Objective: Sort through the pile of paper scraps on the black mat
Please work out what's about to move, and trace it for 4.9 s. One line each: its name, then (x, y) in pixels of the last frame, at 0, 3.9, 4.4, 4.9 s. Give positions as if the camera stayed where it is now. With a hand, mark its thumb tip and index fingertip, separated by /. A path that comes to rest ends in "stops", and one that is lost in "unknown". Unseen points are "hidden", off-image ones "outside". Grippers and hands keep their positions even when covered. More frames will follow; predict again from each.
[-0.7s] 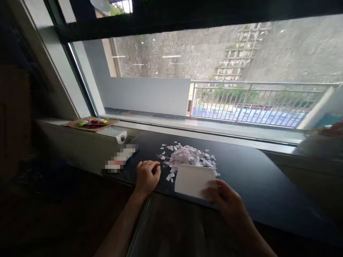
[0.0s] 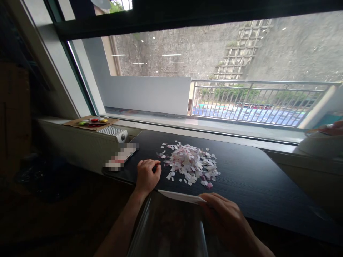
white plastic scraper: (181, 197) (238, 194) (236, 203) (234, 200)
left hand: (159, 165)/(161, 165) (156, 204)/(163, 191) stops
right hand: (203, 203)/(196, 204) (257, 210)/(252, 204) (253, 219)/(249, 214) (253, 207)/(247, 200)

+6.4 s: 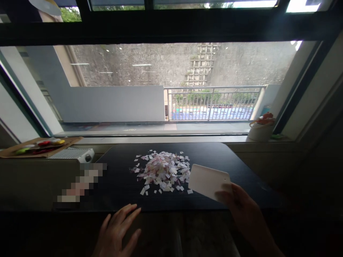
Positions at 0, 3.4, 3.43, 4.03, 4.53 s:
white plastic scraper: (209, 183) (198, 185) (199, 184) (199, 185) (203, 196)
right hand: (224, 192)/(222, 187) (213, 186)/(210, 185) (213, 186)/(210, 185) (212, 190)/(210, 188) (216, 201)/(214, 196)

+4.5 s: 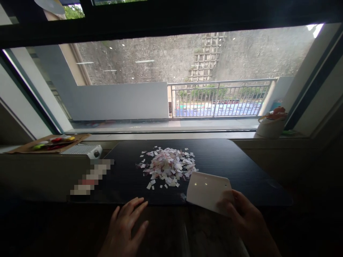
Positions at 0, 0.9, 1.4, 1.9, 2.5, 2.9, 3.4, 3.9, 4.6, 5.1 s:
white plastic scraper: (209, 192) (203, 190) (198, 191) (190, 193) (192, 192) (202, 176) (179, 170) (195, 170) (197, 172) (193, 175)
left hand: (141, 220)/(148, 204) (143, 220)/(149, 204) (143, 221)/(149, 204) (142, 220)/(149, 204) (143, 220)/(149, 204) (142, 219)/(148, 204) (135, 174)/(138, 171) stops
right hand: (222, 197)/(221, 192) (215, 196)/(215, 191) (208, 197)/(208, 192) (204, 195)/(204, 192) (204, 197)/(204, 193) (212, 181)/(212, 178) (189, 170)/(188, 167) (208, 170)/(205, 166) (211, 172)/(207, 166) (207, 173)/(203, 169)

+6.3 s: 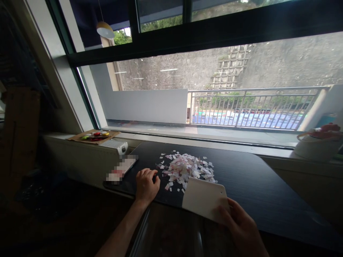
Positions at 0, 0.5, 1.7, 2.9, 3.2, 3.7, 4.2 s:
white plastic scraper: (205, 200) (178, 177) (179, 193) (197, 188) (195, 191) (179, 179) (214, 182)
right hand: (221, 205)/(218, 199) (189, 182)/(186, 178) (197, 195)/(189, 191) (209, 190)/(209, 188) (207, 192)/(207, 189) (191, 182)/(188, 179) (227, 189)/(225, 186)

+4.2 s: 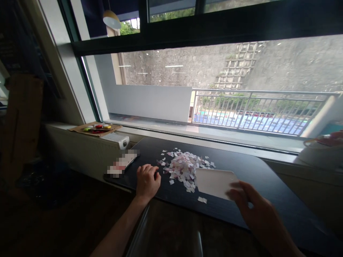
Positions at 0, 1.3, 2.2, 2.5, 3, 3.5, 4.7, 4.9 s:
white plastic scraper: (217, 183) (212, 186) (259, 207) (253, 211) (246, 212) (236, 194) (230, 200) (231, 199)
small clump of white paper scraps: (202, 200) (202, 200) (202, 200) (202, 200) (216, 216) hidden hidden hidden
right hand: (230, 192)/(229, 188) (230, 193)/(225, 190) (283, 220)/(277, 215) (275, 225)/(270, 219) (269, 222)/(264, 216) (252, 201)/(248, 196) (247, 203)/(240, 197) (248, 203)/(241, 196)

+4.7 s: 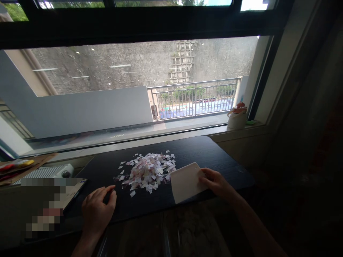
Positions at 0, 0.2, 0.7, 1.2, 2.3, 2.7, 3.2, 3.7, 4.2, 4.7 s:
white plastic scraper: (188, 182) (188, 181) (194, 170) (200, 170) (200, 176) (198, 178) (199, 175) (195, 171) stops
left hand: (112, 192)/(114, 188) (117, 198)/(119, 194) (142, 199)/(148, 191) (143, 189)/(148, 185) (157, 189)/(165, 180) (162, 188)/(169, 182) (141, 209)/(148, 198) outside outside/(172, 250) outside/(155, 228)
right hand: (198, 178)/(194, 175) (198, 178)/(195, 174) (205, 171)/(203, 168) (209, 171)/(210, 170) (209, 176)/(209, 175) (207, 176)/(207, 175) (208, 174)/(209, 173) (206, 171)/(204, 169) stops

